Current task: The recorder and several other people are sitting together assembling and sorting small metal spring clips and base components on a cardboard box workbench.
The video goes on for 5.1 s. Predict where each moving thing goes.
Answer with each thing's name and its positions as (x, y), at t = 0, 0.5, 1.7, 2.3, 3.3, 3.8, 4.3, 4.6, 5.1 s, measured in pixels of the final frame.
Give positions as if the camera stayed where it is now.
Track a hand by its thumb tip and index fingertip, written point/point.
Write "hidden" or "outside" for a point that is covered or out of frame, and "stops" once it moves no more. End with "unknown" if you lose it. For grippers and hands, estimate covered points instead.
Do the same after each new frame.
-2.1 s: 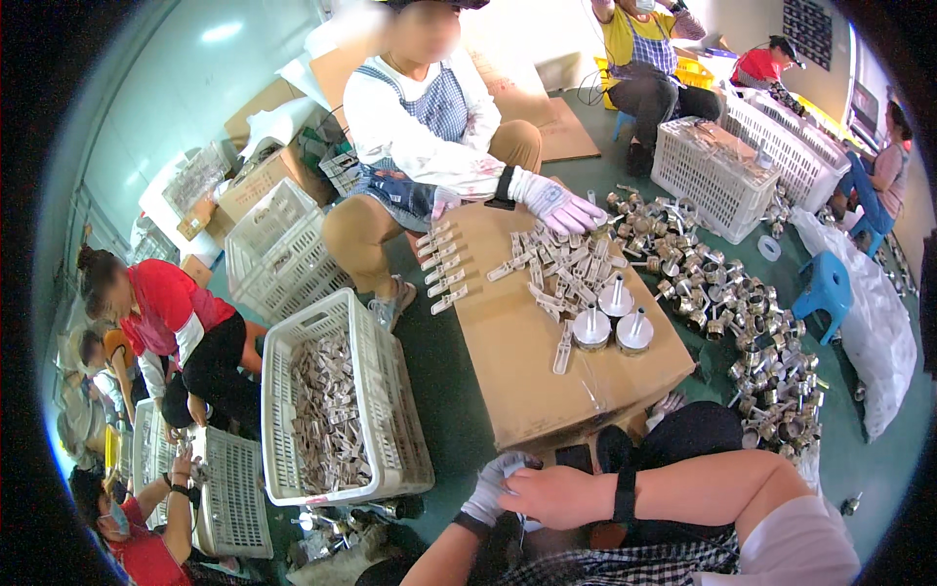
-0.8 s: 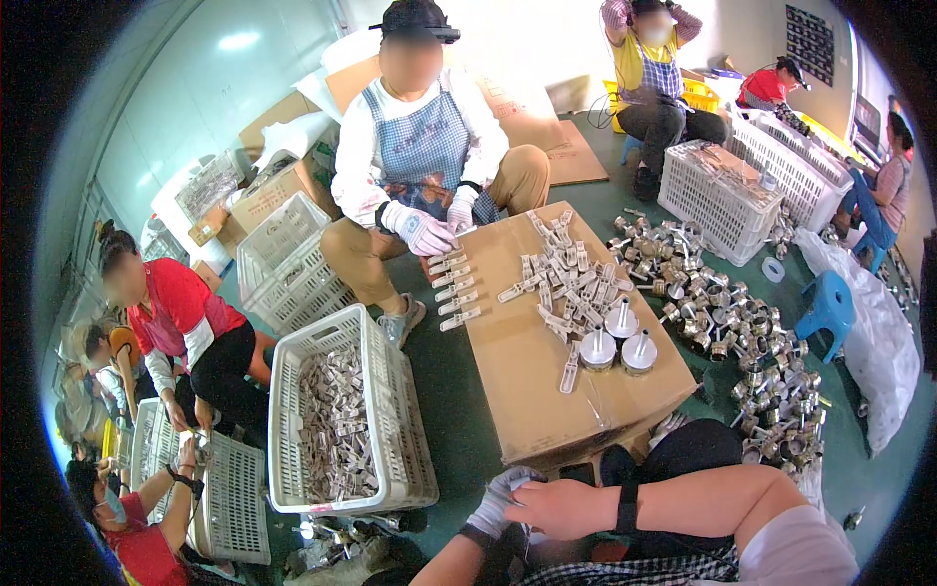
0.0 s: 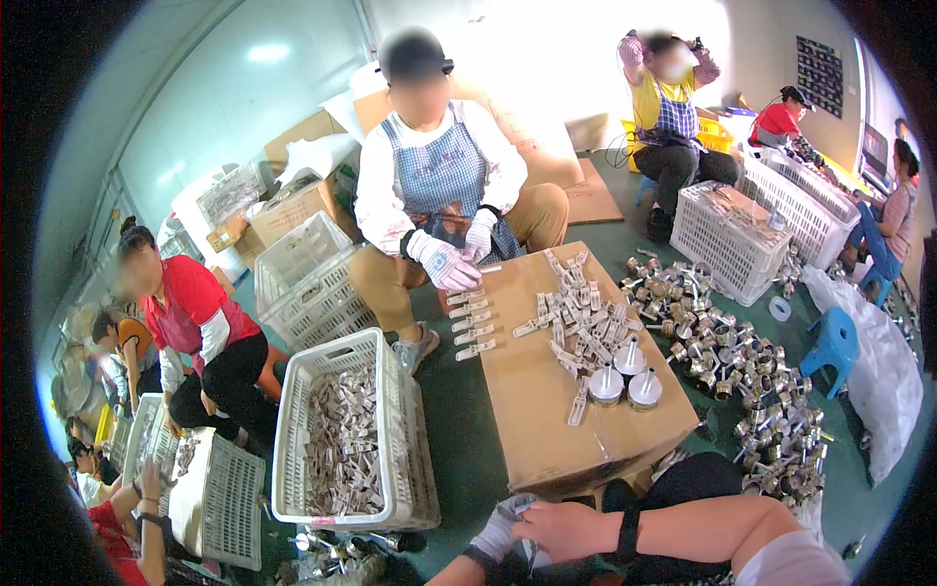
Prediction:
roll of clear tape: (527, 545) (542, 526) (535, 530) (526, 535) (528, 536) (529, 534) (528, 534) (530, 535) (543, 532)
serrated metal cutter blade: hidden (558, 491) (563, 517) (555, 535) (554, 536) (555, 536) (555, 538) (556, 534) (566, 533)
right hand: (547, 548)/(524, 537) (570, 531)/(556, 515) (539, 546)/(557, 524) (533, 550)/(550, 536) (533, 550)/(550, 537) (533, 551)/(550, 538) (534, 552)/(551, 540) (538, 553)/(553, 542) (547, 555)/(561, 542)

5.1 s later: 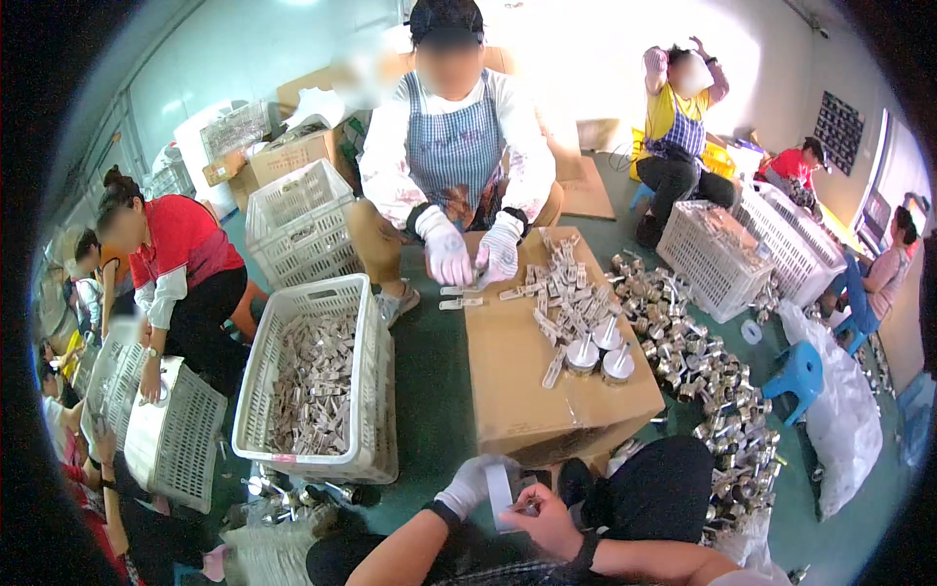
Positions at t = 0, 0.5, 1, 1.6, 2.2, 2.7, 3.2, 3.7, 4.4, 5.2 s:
serrated metal cutter blade: (527, 498) (527, 500) (528, 501) (533, 504) (540, 518) (540, 527) (550, 509) (548, 500) stops
left hand: (497, 462)/(512, 466) (495, 461)/(510, 465) (497, 461)/(511, 464) (501, 460)/(515, 460) (521, 486)/(525, 474) (522, 491)/(525, 480) (510, 476)/(521, 478) stops
right hand: (507, 518)/(521, 507) (505, 516)/(520, 505) (507, 517)/(523, 506) (512, 525)/(530, 512) (521, 551)/(534, 530) (520, 553)/(532, 534) (532, 535)/(550, 520) (552, 516)/(563, 505) (550, 516)/(562, 504) (542, 521)/(561, 505)

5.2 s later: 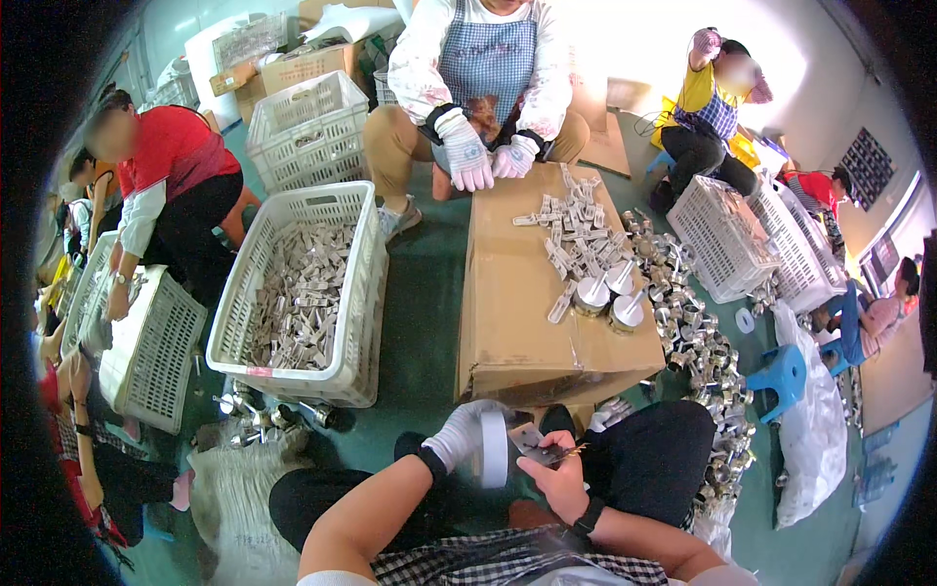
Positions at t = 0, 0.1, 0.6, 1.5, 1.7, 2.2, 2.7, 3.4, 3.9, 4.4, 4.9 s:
roll of clear tape: (493, 447) (491, 448) (501, 443) (488, 448) (485, 449) (484, 449) (494, 447) (484, 450) (476, 453) (472, 431) (496, 411)
serrated metal cutter blade: (531, 442) (528, 442) (535, 440) (524, 442) (522, 443) (521, 442) (530, 439) (569, 386) (600, 368) (595, 371) (540, 400)
left hand: (492, 408)/(502, 410) (493, 410)/(504, 411) (506, 411)/(514, 411) (490, 416)/(499, 416) (488, 414)/(500, 413) (488, 420)/(499, 416) (500, 421)/(505, 421) (488, 419)/(498, 421) (482, 427)/(488, 426) (472, 396)/(480, 396) (496, 395)/(500, 381)
right hand: (523, 467)/(543, 453) (520, 467)/(542, 452) (535, 457)/(551, 446) (515, 464)/(537, 452) (513, 465)/(535, 453) (511, 464)/(533, 453) (524, 460)/(543, 449) (564, 428)/(578, 406) (594, 399)/(606, 378) (579, 403)/(603, 377) (532, 422)/(556, 406)

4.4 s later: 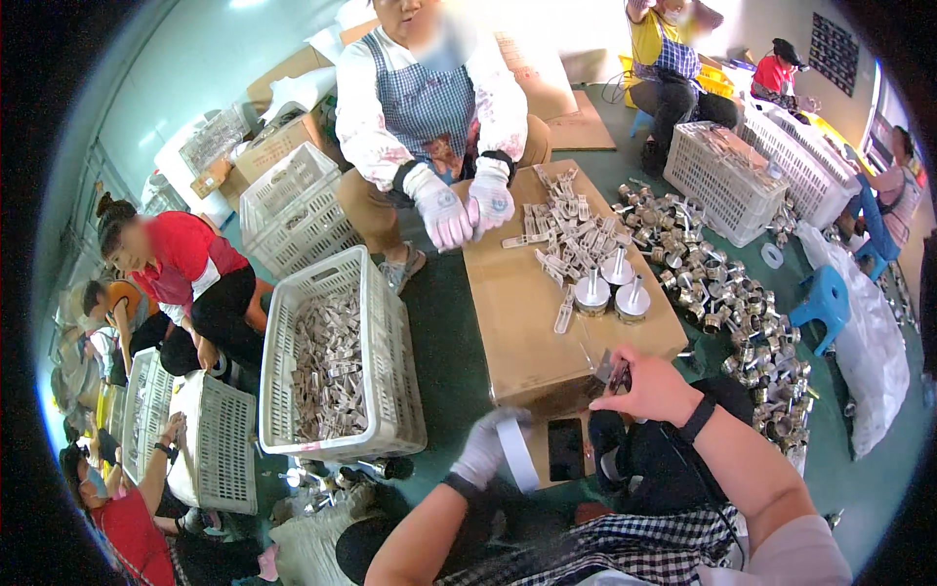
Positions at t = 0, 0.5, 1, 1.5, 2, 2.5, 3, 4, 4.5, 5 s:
roll of clear tape: (517, 453) (538, 427) (518, 432) (532, 451) (543, 457) (549, 448) (561, 459) (545, 465) stops
serrated metal cutter blade: (612, 372) (566, 412) (554, 451) (561, 457) (568, 463) (557, 384) (524, 401) (598, 447) (591, 468) (585, 472)
left hand: (509, 421)/(517, 418) (533, 413)/(535, 398) (510, 401)/(519, 399) (529, 428)/(530, 409) (546, 443)/(543, 425) (552, 430)/(550, 413) (559, 442)/(563, 422) (550, 447)/(547, 432) (546, 449)/(544, 435) (545, 448)/(538, 432)
right hand: (602, 408)/(622, 375) (563, 436)/(584, 414) (534, 467)/(559, 455) (545, 480)/(570, 470) (555, 487)/(579, 472) (561, 412)/(574, 380) (558, 404)/(527, 394) (592, 479)/(609, 459) (577, 484)/(587, 468) (571, 490)/(583, 470)

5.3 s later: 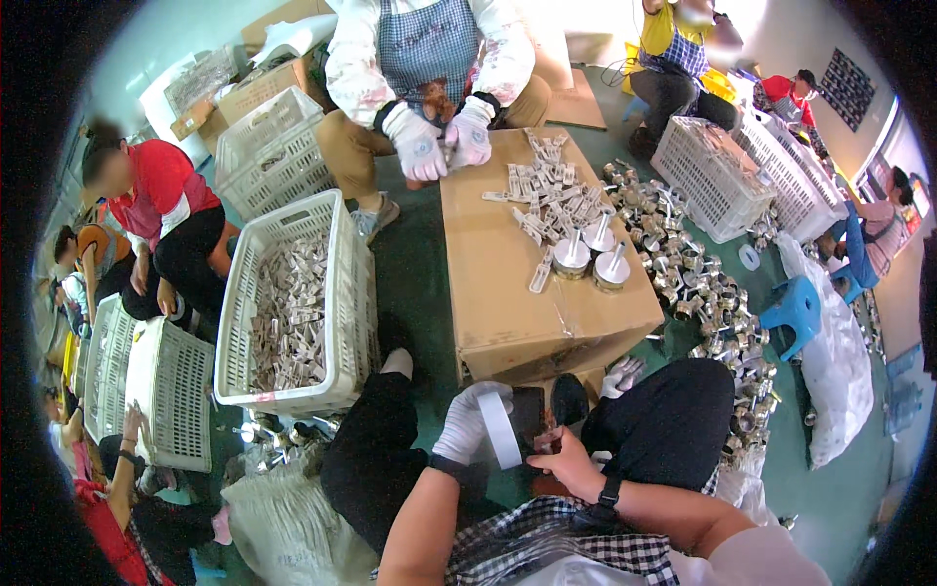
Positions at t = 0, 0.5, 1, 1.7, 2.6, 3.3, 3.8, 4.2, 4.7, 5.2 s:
roll of clear tape: (501, 429) (501, 430) (502, 430) (505, 431) (528, 428) (516, 446) (434, 371) (363, 311) (346, 270) (399, 201)
serrated metal cutter blade: (545, 442) (545, 441) (545, 442) (546, 419) hidden (552, 407) (498, 443) (440, 436) (351, 419) (379, 408)
left hand: (507, 413)/(502, 395) (509, 416)/(503, 397) (509, 414)/(506, 402) (511, 410)/(509, 397) (525, 409)/(527, 393) (528, 426)/(531, 411) (412, 326)/(432, 321) (366, 280)/(359, 266) (340, 241)/(339, 227) (410, 163)/(398, 147)
right hand: (531, 463)/(544, 444) (531, 463)/(543, 445) (529, 464)/(542, 445) (557, 427)/(569, 419) (513, 385)/(495, 379) (570, 408)/(560, 395) (516, 443)/(516, 434) (450, 428)/(438, 417) (350, 422)/(349, 419) (350, 471)/(332, 444)

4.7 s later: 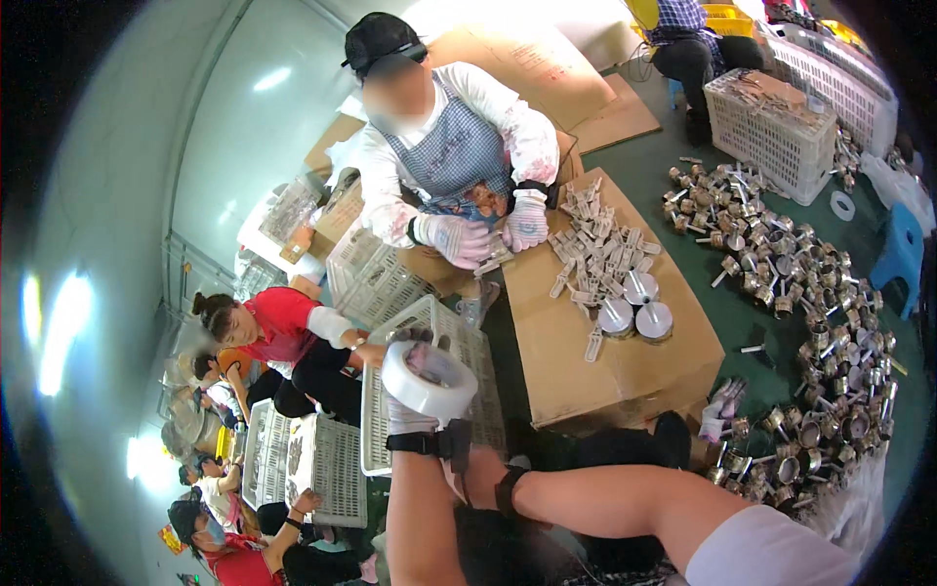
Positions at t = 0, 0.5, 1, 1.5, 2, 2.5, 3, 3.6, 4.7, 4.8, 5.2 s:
roll of clear tape: (429, 378) (439, 330) (412, 328) (423, 366) (432, 365) (493, 346) (485, 343) (483, 341) (483, 344) stops
serrated metal cutter blade: (457, 481) (483, 470) (506, 459) (565, 480) (561, 503) (557, 512) (568, 515) (574, 447) (602, 514) (585, 511) (535, 515)
left hand: (417, 360)/(416, 347) (435, 301)/(426, 287) (391, 313)/(396, 298) (402, 347)/(417, 327) (428, 343)/(432, 329) (468, 327)/(480, 317) (487, 324)/(478, 314) (479, 326)/(472, 317) stops
right hand: (454, 483)/(456, 480) (456, 518)/(445, 499) (505, 480)/(516, 455) (592, 482)/(583, 465) (579, 503)/(576, 490) (580, 503)/(577, 489) (600, 527)/(590, 506) (597, 453)/(599, 431) outside outside outside

